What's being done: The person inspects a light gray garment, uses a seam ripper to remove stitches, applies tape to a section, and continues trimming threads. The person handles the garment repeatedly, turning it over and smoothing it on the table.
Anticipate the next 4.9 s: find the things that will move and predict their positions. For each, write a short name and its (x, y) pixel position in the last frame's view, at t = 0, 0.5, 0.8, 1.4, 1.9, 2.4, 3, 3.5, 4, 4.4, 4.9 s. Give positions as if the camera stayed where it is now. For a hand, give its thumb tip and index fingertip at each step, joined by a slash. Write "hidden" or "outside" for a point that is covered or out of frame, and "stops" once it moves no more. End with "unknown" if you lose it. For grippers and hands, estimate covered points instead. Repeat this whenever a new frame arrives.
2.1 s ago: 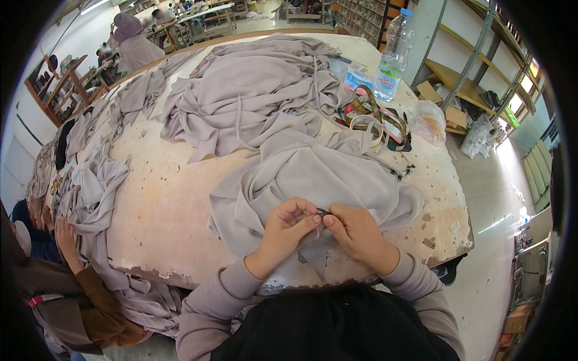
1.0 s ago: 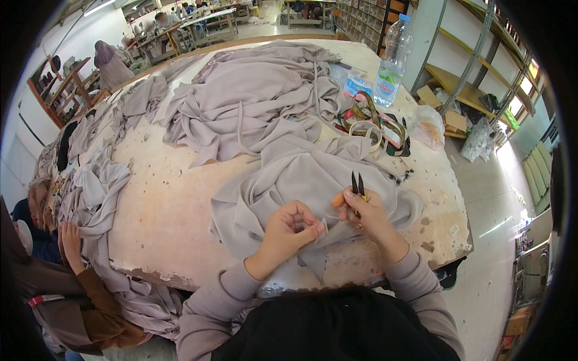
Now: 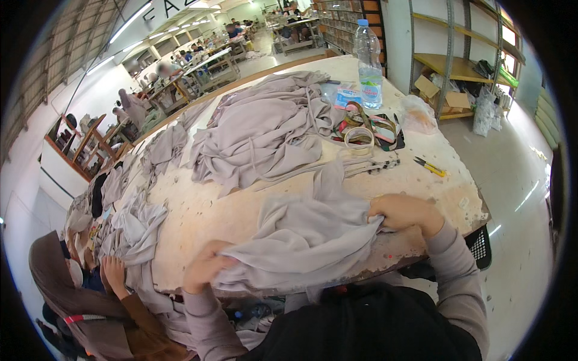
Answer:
light gray garment: (307, 233) (291, 224) (298, 218) (304, 197) (309, 189) (308, 194) (315, 189) (308, 196) (319, 197) (329, 201) (328, 199)
left hand: (232, 254)/(238, 248) (224, 241)/(219, 236) (273, 251)/(264, 251) (251, 212)/(247, 200) (221, 188)/(219, 177) (243, 209)/(242, 203) (277, 205)/(277, 197) (275, 215)/(272, 224) (208, 211)/(205, 196) (224, 209)/(214, 196) (259, 219)/(257, 214)
right hand: (383, 220)/(366, 210) (365, 174)/(362, 169) (372, 165)/(370, 155) (365, 206)/(361, 190) (377, 170)/(375, 165) (386, 172)/(386, 164) (368, 194)/(367, 181) (378, 187)/(370, 189) (460, 153)/(451, 149) (447, 164)/(451, 154) (372, 185)/(366, 176)

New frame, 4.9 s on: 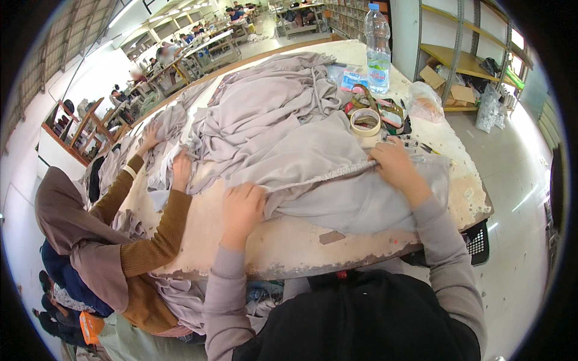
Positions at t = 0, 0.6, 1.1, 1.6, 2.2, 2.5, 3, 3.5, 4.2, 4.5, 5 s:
light gray garment: (334, 180) (329, 176) (314, 168) (316, 186) (328, 184) (325, 189) (300, 191) (255, 232) hidden hidden hidden
light gray garment: hidden hidden hidden hidden hidden hidden hidden hidden (259, 120) (259, 120) (263, 142)
left hand: (262, 199)/(260, 194) (211, 213)/(210, 220) (255, 137)/(259, 141) (264, 180)/(256, 163) (267, 205)/(256, 211) (216, 222)/(210, 227) (249, 257)/(242, 242) (185, 324)/(173, 315) (263, 180)/(261, 171) (273, 187)/(273, 176) (226, 172)/(215, 165)
right hand: (378, 168)/(373, 159) (447, 158)/(451, 169) (327, 197)/(329, 173) (341, 178)/(344, 189) (379, 205)/(389, 203) (417, 179)/(423, 169) (349, 191)/(351, 167) (276, 243)/(265, 225) (365, 153)/(365, 143) (315, 111)/(316, 101) (260, 202)/(259, 200)

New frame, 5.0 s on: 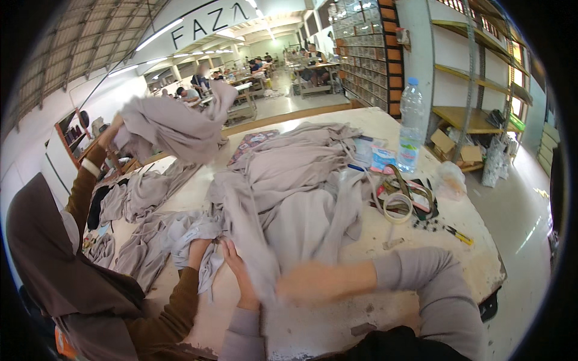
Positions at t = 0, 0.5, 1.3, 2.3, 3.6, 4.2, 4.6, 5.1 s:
light gray garment: (294, 226) (282, 296) (317, 302) (311, 292) (330, 287) (323, 287) (315, 302) (344, 287)
left hand: (249, 251)/(237, 241) (225, 315)/(219, 301) (216, 260)/(203, 237) (354, 327)/(353, 313) (329, 282)/(323, 278) (335, 276)/(328, 270) (361, 292)/(350, 286) (259, 267)/(255, 276)
right hand: (293, 295)/(290, 292) (344, 270)/(332, 256) (416, 300)/(412, 264) (388, 314)/(383, 301) (434, 241)/(434, 241) (439, 237)/(435, 230) (412, 259)/(414, 258) (463, 207)/(460, 220)

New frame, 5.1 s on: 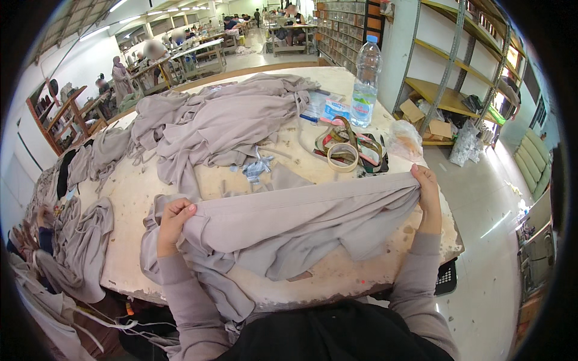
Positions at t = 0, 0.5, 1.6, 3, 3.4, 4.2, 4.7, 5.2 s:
light gray garment: (280, 230) (275, 231) (295, 217) (231, 235) (291, 231) (278, 218) (306, 217) (286, 227)
left hand: (197, 205)/(194, 215) (222, 209)/(218, 214) (171, 203)/(172, 208) (287, 230)/(279, 220) (260, 242)/(258, 224) (186, 210)/(185, 185) (302, 183)/(293, 178) (244, 203)/(243, 196)
right hand: (414, 165)/(410, 177) (383, 185)/(382, 188) (413, 179)/(416, 183) (331, 227)/(324, 197) (391, 166)/(383, 163) (355, 193)/(350, 192) (364, 191)/(358, 188) (370, 197)/(365, 193)

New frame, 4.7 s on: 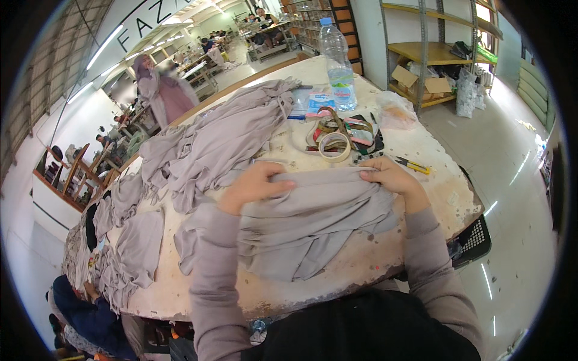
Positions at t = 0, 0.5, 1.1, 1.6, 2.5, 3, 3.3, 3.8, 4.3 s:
light gray garment: (307, 217) (287, 231) (280, 232) (255, 235) (246, 222) (286, 234) (295, 230) (298, 230) (301, 231)
left hand: (292, 186)/(285, 183) (242, 218)/(240, 212) (222, 247)/(215, 242) (239, 213)/(235, 199) (243, 253)/(238, 226) (270, 232)/(267, 218) (298, 229)/(290, 225) (259, 233)/(252, 241) (219, 231)/(210, 242)
right hand: (358, 177)/(353, 174) (366, 181)/(359, 178) (327, 258)/(298, 232) (316, 259)/(309, 239) (307, 103)/(312, 88) (339, 199)/(343, 190) (351, 198)/(356, 198) (383, 182)/(389, 186) (404, 163)/(412, 166)

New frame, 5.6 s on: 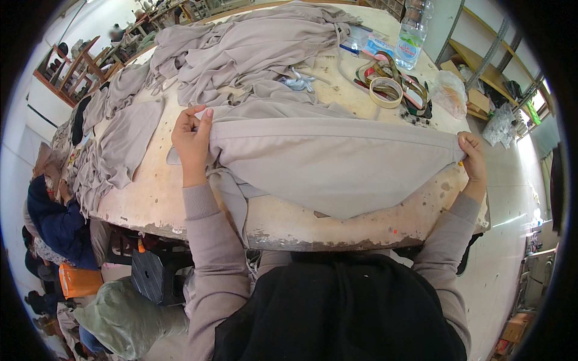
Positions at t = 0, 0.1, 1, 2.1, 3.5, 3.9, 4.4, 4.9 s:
light gray garment: (316, 158) (316, 158) (317, 160) (324, 160) (292, 153) (294, 159) (301, 154) (300, 155)
left hand: (209, 111)/(203, 109) (209, 111)/(203, 109) (255, 120)/(256, 119) (255, 124)/(253, 124) (323, 158)/(316, 159) (322, 151)/(314, 153) stops
right hand: (459, 138)/(458, 144) (459, 138)/(458, 144) (412, 138)/(412, 145) (415, 143)/(414, 143) (330, 164)/(330, 165) stops

